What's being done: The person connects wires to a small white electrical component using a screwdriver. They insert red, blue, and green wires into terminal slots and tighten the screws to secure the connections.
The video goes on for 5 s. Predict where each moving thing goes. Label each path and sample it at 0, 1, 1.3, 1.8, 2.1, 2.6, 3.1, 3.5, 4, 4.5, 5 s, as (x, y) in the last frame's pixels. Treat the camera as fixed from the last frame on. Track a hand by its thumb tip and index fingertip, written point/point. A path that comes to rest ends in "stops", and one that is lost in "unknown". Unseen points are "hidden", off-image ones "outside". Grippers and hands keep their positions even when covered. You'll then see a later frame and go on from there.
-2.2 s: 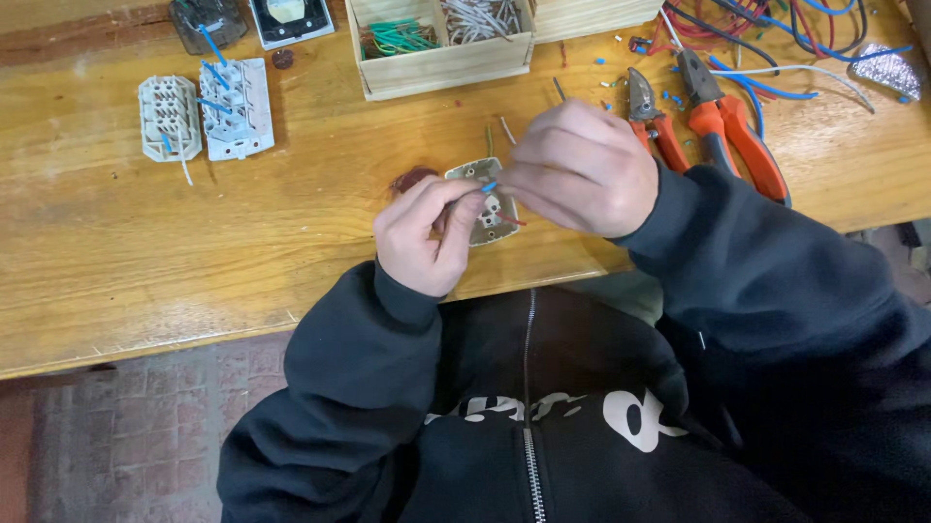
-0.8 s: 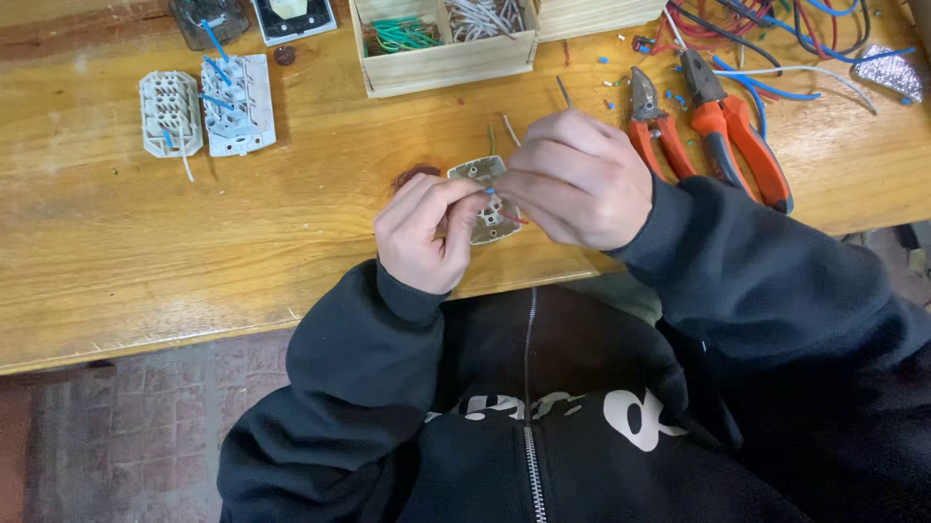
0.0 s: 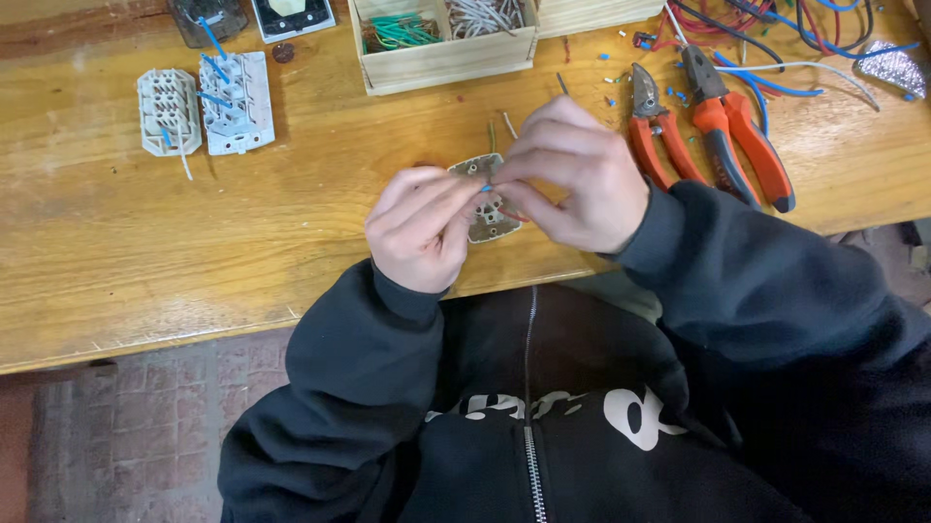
short blue wire: (484, 190) (487, 207) (492, 196) (472, 207) (478, 209) (476, 211) (485, 208) (491, 206) (499, 204) (465, 207) (507, 187)
left hand: (477, 184)/(487, 185) (498, 201)/(506, 198) (485, 193)/(497, 189) (487, 192)/(493, 198) (488, 191)/(500, 197) (500, 200)/(503, 209) (502, 204)/(506, 206) (494, 191)/(487, 189) (504, 202)/(494, 200) (449, 174)/(483, 182) (489, 197)/(517, 204)
right hand: (496, 176)/(500, 182) (519, 188)/(519, 196) (507, 183)/(510, 190) (505, 181)/(504, 185) (503, 187)/(501, 195) (509, 197)/(504, 202) (516, 199)/(521, 206) (539, 167)/(547, 185) (505, 203)/(496, 197) (500, 215)/(499, 228) (504, 252)/(484, 254)

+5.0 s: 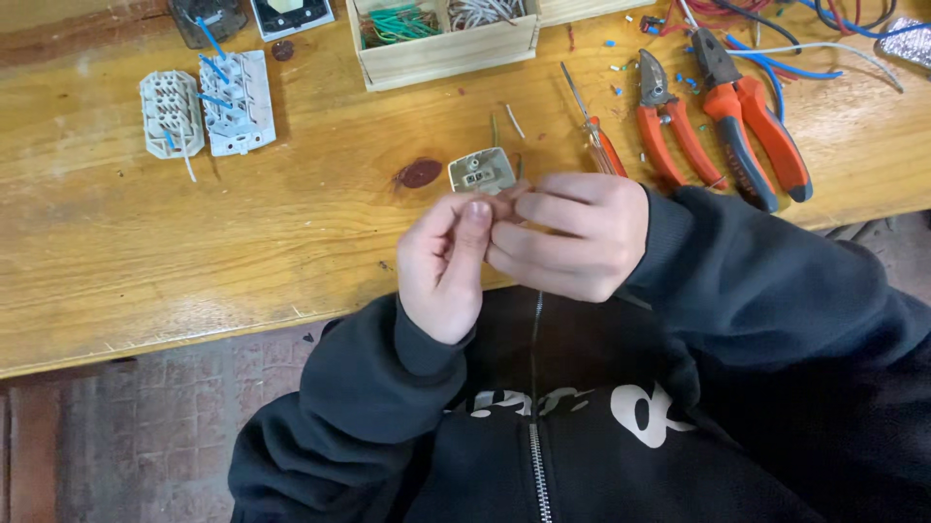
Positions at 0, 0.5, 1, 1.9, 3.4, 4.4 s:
white electrical socket box: (484, 183) (486, 195) (493, 201) (490, 198) (490, 198) (456, 196)
short blue wire: (506, 182) (552, 159) (541, 208) (527, 223) (525, 224) (545, 201)
left hand: (486, 193)/(516, 200) (505, 240)/(478, 149) (515, 247)/(476, 150) (516, 237)/(474, 154) (516, 240)/(470, 153) (487, 218)/(468, 147)
right hand: (502, 250)/(483, 252) (549, 159)/(562, 159) (538, 206)/(551, 205) (526, 223)/(529, 216) (524, 225)/(529, 217) (541, 200)/(556, 196)

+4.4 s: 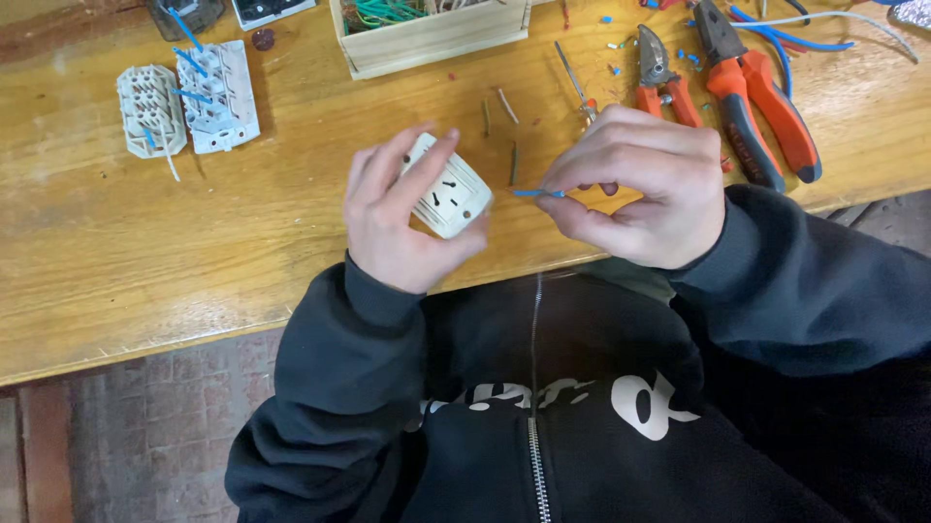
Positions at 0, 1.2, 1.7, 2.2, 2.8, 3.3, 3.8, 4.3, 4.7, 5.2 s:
white electrical socket box: (447, 189) (465, 196) (458, 182) (443, 187) (430, 190) (423, 190) (415, 180) (424, 179) (423, 182) (432, 171)
short blue wire: (537, 193) (508, 213) (506, 233) (488, 238) (482, 229) (472, 237) (462, 221) (466, 211) (467, 210) (482, 212)
left hand: (480, 210)/(456, 137) (441, 215)/(472, 144) (476, 254)/(427, 159) (494, 237)/(413, 136) (502, 230)/(392, 175) (472, 180)/(383, 177) (485, 198)/(376, 167) (498, 204)/(380, 161) (482, 199)/(379, 173) (486, 200)/(391, 141)
right hand: (533, 192)/(548, 188) (504, 223)/(522, 208) (501, 233)/(521, 228) (493, 254)/(505, 246) (487, 244)/(507, 242) (500, 272)/(487, 261) (476, 245)/(475, 239) (508, 207)/(490, 204) (480, 209)/(490, 208) (496, 272)/(492, 186)

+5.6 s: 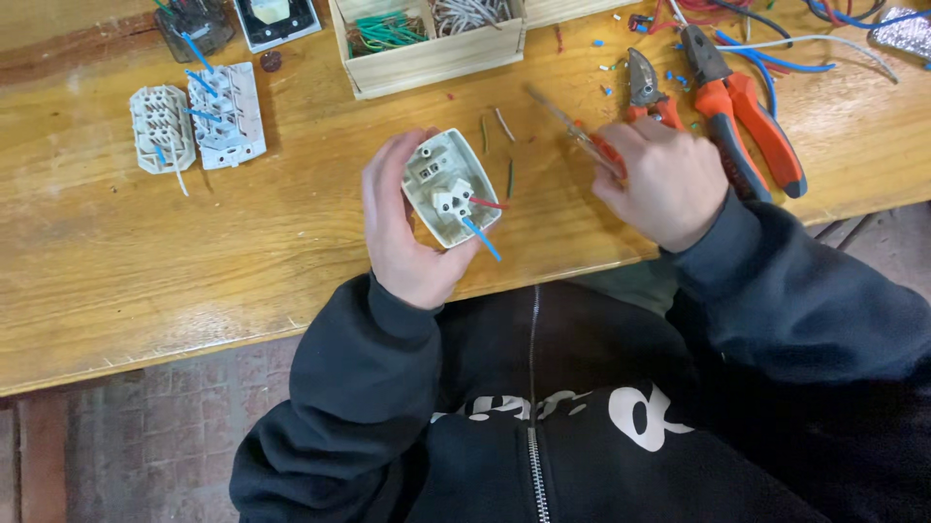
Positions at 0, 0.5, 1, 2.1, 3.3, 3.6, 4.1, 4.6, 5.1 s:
white electrical socket box: (449, 187) (449, 190) (455, 192) (460, 192) (453, 166) (427, 174) (418, 194) (426, 193) (419, 189)
short blue wire: (483, 240) (486, 239) (483, 235) (486, 234) (495, 195) (486, 201) (471, 209) (459, 217) (457, 213)
orange-handled screwdriver: (583, 138) (550, 238) (514, 252) (492, 214) (518, 194) (501, 200) (499, 222) (500, 218) (500, 205)
left hand: (496, 212)/(419, 137) (476, 203)/(427, 149) (478, 209)/(436, 148) (472, 218)/(442, 149) (487, 213)/(443, 149) (452, 210)/(382, 111) (382, 181)/(410, 144) (391, 172)/(418, 148) (381, 169)/(406, 153)
right hand: (606, 168)/(613, 148) (561, 247)/(582, 230) (535, 267)/(522, 255) (552, 206)/(540, 215) (571, 195)/(536, 190) (563, 209)/(509, 195) (505, 217)/(487, 218) (507, 215)/(507, 231) (503, 199)/(501, 198)

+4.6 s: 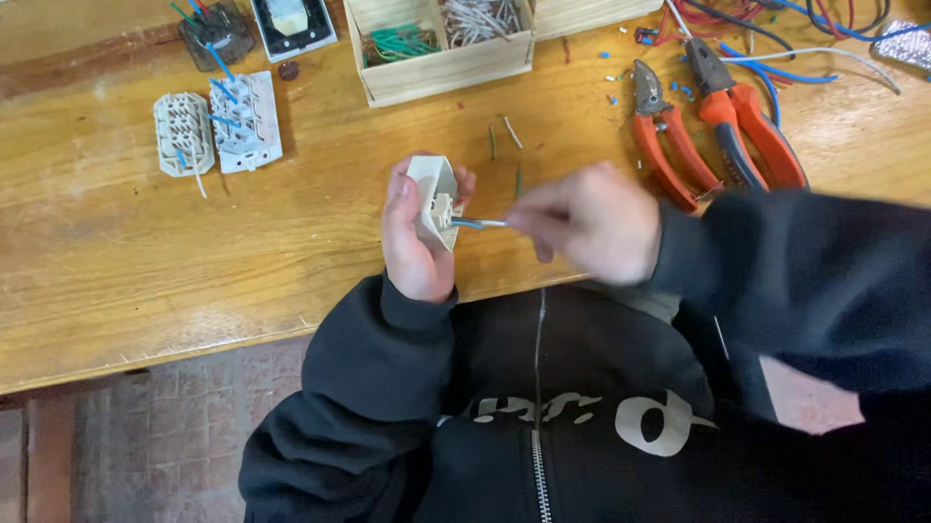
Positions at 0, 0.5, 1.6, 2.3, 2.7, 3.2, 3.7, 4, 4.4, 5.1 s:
orange-handled screwdriver: (508, 224) (507, 212) (511, 214) (533, 206) (508, 215) (532, 211) (521, 214) (494, 214) stops
left hand: (402, 180)/(428, 158) (392, 177)/(416, 162) (368, 174)/(426, 159) (373, 170)/(400, 134) (380, 169)/(401, 136) (375, 166)/(401, 133) (383, 170)/(428, 154) (372, 163)/(421, 147) (376, 167)/(425, 152) (369, 169)/(420, 151)
right hand: (514, 222)/(514, 237) (509, 207)/(508, 206) (515, 228)/(522, 227) (517, 245)/(512, 192) (511, 220)/(510, 221) (503, 226)/(517, 198) (508, 249)/(519, 197) (504, 216)/(553, 215) (505, 203)/(541, 196) (511, 212)/(525, 209)

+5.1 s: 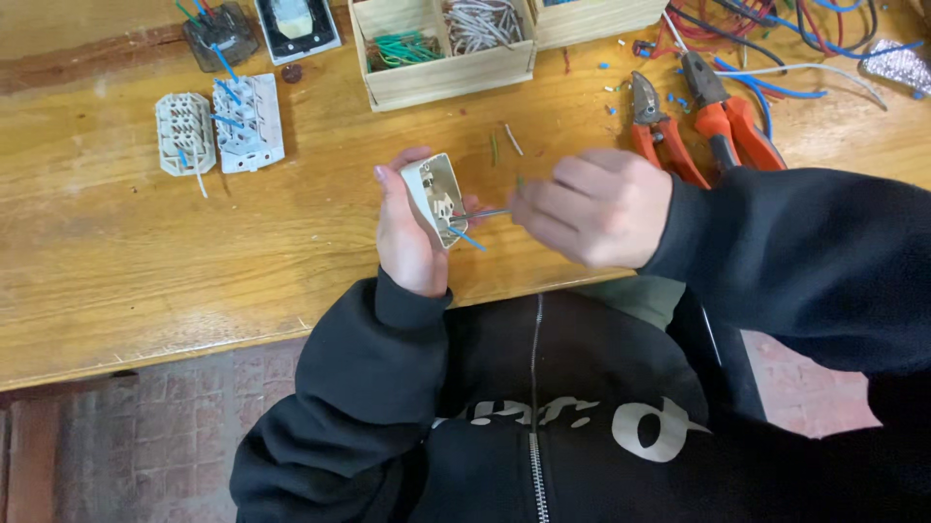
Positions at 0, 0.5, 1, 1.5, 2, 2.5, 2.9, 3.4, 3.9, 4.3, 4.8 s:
white electrical socket box: (435, 200) (435, 200) (433, 197) (435, 200) (439, 202) (437, 208) (445, 219) (443, 197) (424, 187) (444, 194) (455, 201)
short blue wire: (465, 237) (466, 236) (464, 234) (465, 238) (472, 238) (467, 254) (475, 270) (482, 224) (462, 210) (477, 236) (479, 248)
orange-handled screwdriver: (505, 212) (511, 216) (496, 217) (486, 223) (530, 224) (602, 145) (582, 144) stops
left hand: (375, 169)/(425, 153) (378, 168)/(428, 153) (379, 162)/(424, 146) (383, 165)/(429, 150) (378, 171)/(431, 154) (378, 171)/(445, 155) (379, 179)/(454, 156) (379, 175)/(433, 148) (359, 168)/(411, 145) (395, 168)/(428, 142) (412, 176)/(438, 151)
right hand: (517, 214)/(530, 212) (509, 222)/(536, 224) (504, 224)/(494, 221) (505, 233)/(489, 222) (573, 211)/(531, 211) (626, 160)/(634, 142) (593, 166)/(610, 153) (511, 237)/(513, 220) (512, 242)/(516, 246) (533, 183)/(537, 190) (531, 172)/(542, 186)

